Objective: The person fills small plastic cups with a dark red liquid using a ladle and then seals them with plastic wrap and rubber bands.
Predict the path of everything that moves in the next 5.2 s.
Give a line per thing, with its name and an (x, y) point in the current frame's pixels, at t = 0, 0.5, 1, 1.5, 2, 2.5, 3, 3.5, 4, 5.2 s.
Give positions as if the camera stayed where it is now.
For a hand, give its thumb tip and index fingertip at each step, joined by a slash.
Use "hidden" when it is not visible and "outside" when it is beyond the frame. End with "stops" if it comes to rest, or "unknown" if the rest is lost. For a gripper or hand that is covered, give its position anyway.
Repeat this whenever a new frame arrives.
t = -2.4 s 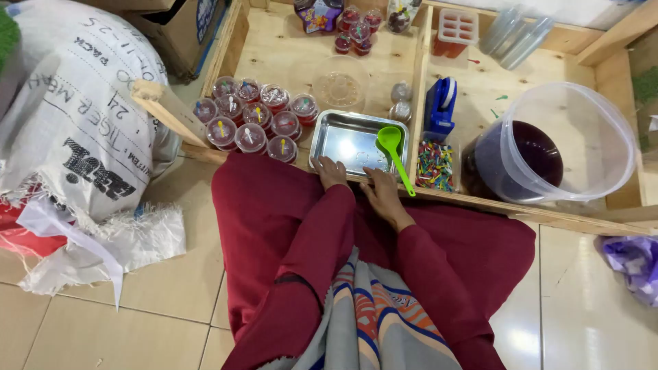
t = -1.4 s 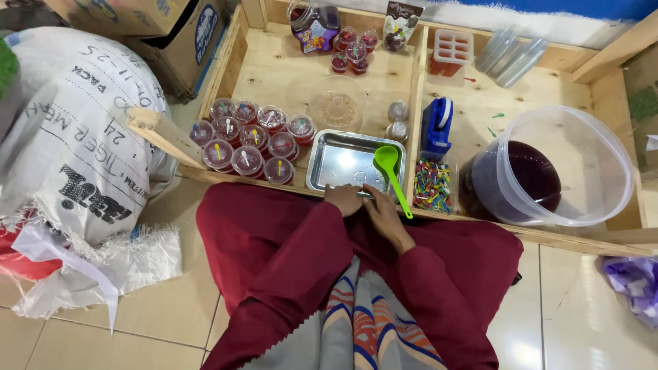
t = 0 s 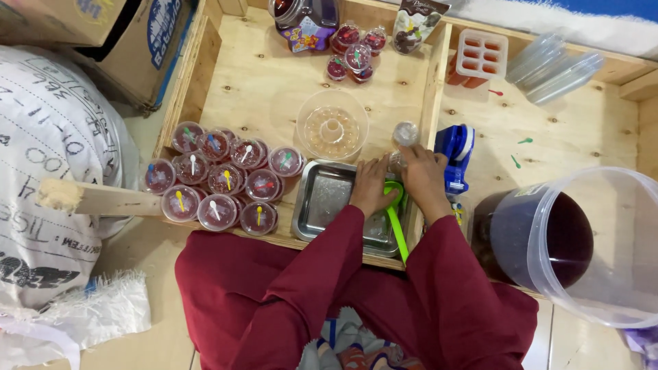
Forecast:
green plastic ladle: (395, 220) (395, 220) (395, 220) (395, 220) (393, 223) (394, 221) (549, 260) (586, 274) hidden (617, 243)
small clear plastic cup with hinged lid: (399, 161) (413, 162) (402, 219) (355, 230) (342, 231) (343, 233) (353, 230) (593, 227) (585, 210) (590, 216)
left hand: (397, 193)/(387, 153) (401, 192)/(389, 155) (403, 244)/(398, 202) (369, 249)/(357, 212) (361, 252)/(350, 213) (361, 254)/(350, 214) (367, 241)/(356, 209) (604, 262)/(599, 200) (600, 236)/(585, 189) (603, 243)/(593, 196)
right hand: (402, 170)/(400, 150) (421, 171)/(426, 142) (422, 230)/(411, 205) (404, 257)/(410, 245) (401, 272)/(410, 250) (412, 245)/(409, 236) (604, 332)/(590, 307) (615, 297)/(605, 284) (556, 224)/(559, 223) (635, 265)/(634, 255)

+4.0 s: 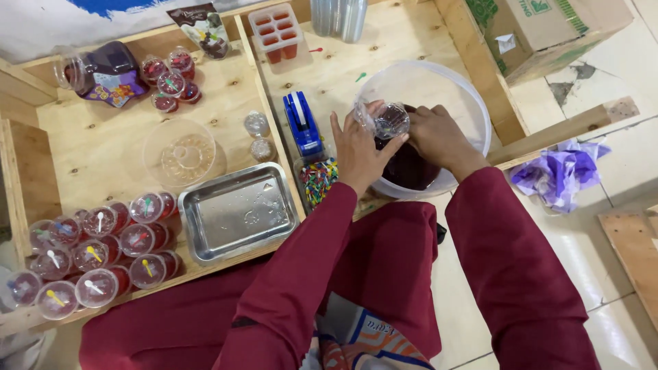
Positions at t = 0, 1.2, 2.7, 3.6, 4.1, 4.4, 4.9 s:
green plastic ladle: hidden (437, 132) (446, 144) (436, 148) (480, 142) (489, 139) (437, 162)
small clear plastic cup with hinged lid: (390, 120) (395, 123) (396, 132) stops
left hand: (407, 135)/(380, 104) (412, 140)/(388, 106) (407, 151)/(389, 111) (411, 149)/(390, 116) stops
right hand: (405, 138)/(409, 136) (450, 142)/(445, 134) (490, 179)/(477, 174) (450, 149)/(447, 145) (538, 149)/(518, 144) (561, 161)/(533, 151) (455, 214)/(455, 202)

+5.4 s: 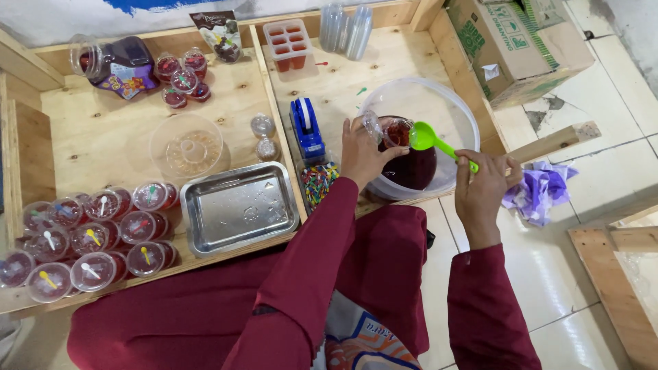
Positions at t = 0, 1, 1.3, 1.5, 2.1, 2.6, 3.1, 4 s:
green plastic ladle: (441, 146) (474, 139) (441, 150) (434, 154) (434, 153) (460, 150) (461, 143) (434, 153)
right hand: (462, 156)/(457, 154) (528, 165)/(508, 158) (459, 190)/(455, 184) (447, 202)/(445, 188) (450, 156)/(446, 152) (500, 157)/(489, 155) (513, 174)/(496, 168) (453, 161)/(451, 159)

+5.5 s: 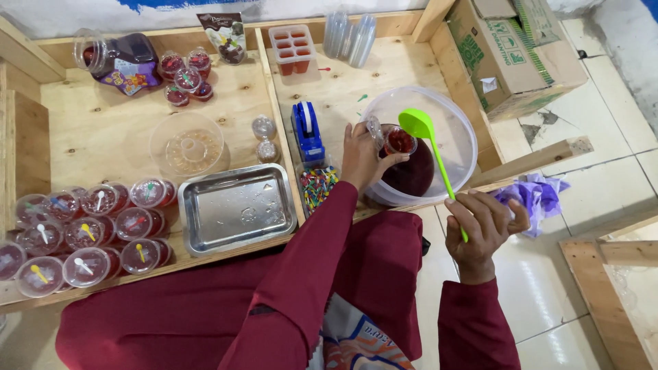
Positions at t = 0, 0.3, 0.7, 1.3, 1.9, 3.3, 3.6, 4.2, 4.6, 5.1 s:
green plastic ladle: (439, 164) (465, 162) (446, 167) (438, 163) (469, 152) (452, 172) (337, 194) (275, 200) (268, 200) (274, 202)
small clear plastic cup with hinged lid: (400, 142) (401, 142) (401, 140) (400, 139) (398, 142) (326, 133) (239, 174) (223, 215) (237, 218) (260, 199)
left hand: (407, 160)/(392, 129) (407, 160)/(390, 130) (409, 160)/(393, 128) (409, 159)/(391, 127) (409, 158)/(395, 130) (339, 155)/(317, 121) (253, 191)/(227, 166) (236, 226)/(211, 205) (247, 231)/(228, 206) (270, 218)/(251, 188)
right hand: (444, 219)/(445, 200) (511, 210)/(497, 196) (474, 182)/(471, 180) (462, 167)/(457, 165) (520, 190)/(505, 182) (501, 216)/(486, 209) (368, 221)/(362, 218) (289, 224)/(294, 210) (254, 215)/(251, 200) (313, 200)/(307, 188)

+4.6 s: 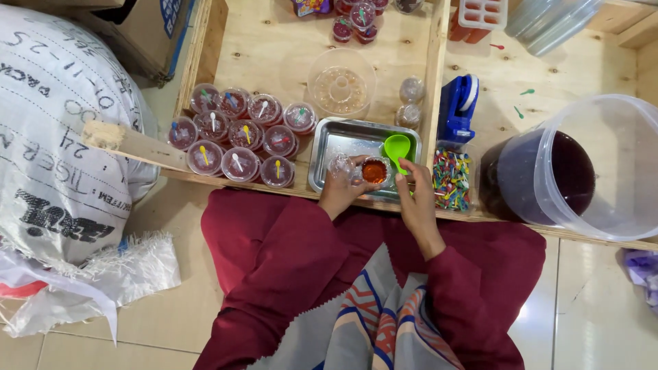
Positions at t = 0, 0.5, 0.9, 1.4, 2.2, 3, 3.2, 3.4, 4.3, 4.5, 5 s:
small clear plastic cup with hinged lid: (374, 172) (423, 163) (549, 154) (610, 159) (608, 156) (474, 174) (412, 177) (384, 176) (374, 174) (373, 171) (368, 173)
left hand: (378, 187)/(369, 157) (424, 185)/(418, 149) (553, 181)/(544, 135) (601, 184)/(617, 137) (605, 180)/(613, 137) (478, 194)/(473, 155) (416, 195)/(411, 160) (390, 192)/(383, 160) (364, 195)/(372, 159) (368, 167)/(370, 157) (372, 166)/(373, 156)
right hand: (400, 175)/(401, 159) (484, 185)/(484, 171) (579, 213)/(588, 204) (593, 224)/(602, 213) (594, 226)/(604, 212) (511, 195)/(516, 170) (428, 177)/(430, 155) (361, 200)/(397, 154) (380, 175)/(388, 158) (377, 174)/(385, 158) (378, 165)/(377, 161)

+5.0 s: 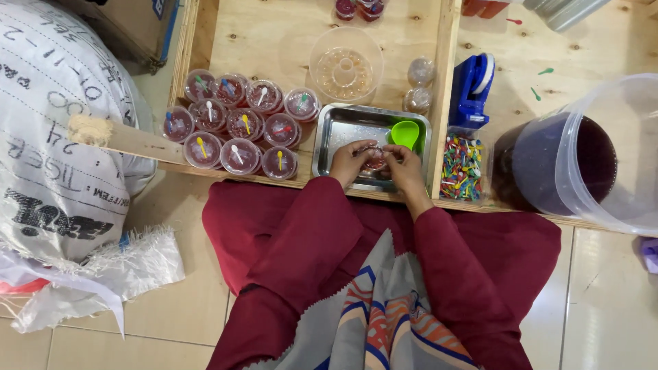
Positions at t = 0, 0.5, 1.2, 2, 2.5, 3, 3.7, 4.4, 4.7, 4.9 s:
left hand: (379, 153)/(380, 142) (372, 152)/(368, 143) (373, 154)/(370, 144) (373, 155)/(372, 148) (372, 156)/(370, 149) (374, 154)/(372, 148) (370, 161)/(368, 143) stops
right hand: (385, 152)/(384, 147) (378, 156)/(379, 152) (381, 156)/(383, 152) (378, 156)/(380, 151) (378, 150)/(381, 150) (372, 162)/(379, 150) (375, 152)/(380, 147) (382, 149)/(381, 145) (382, 154)/(381, 150) (376, 156)/(377, 150)

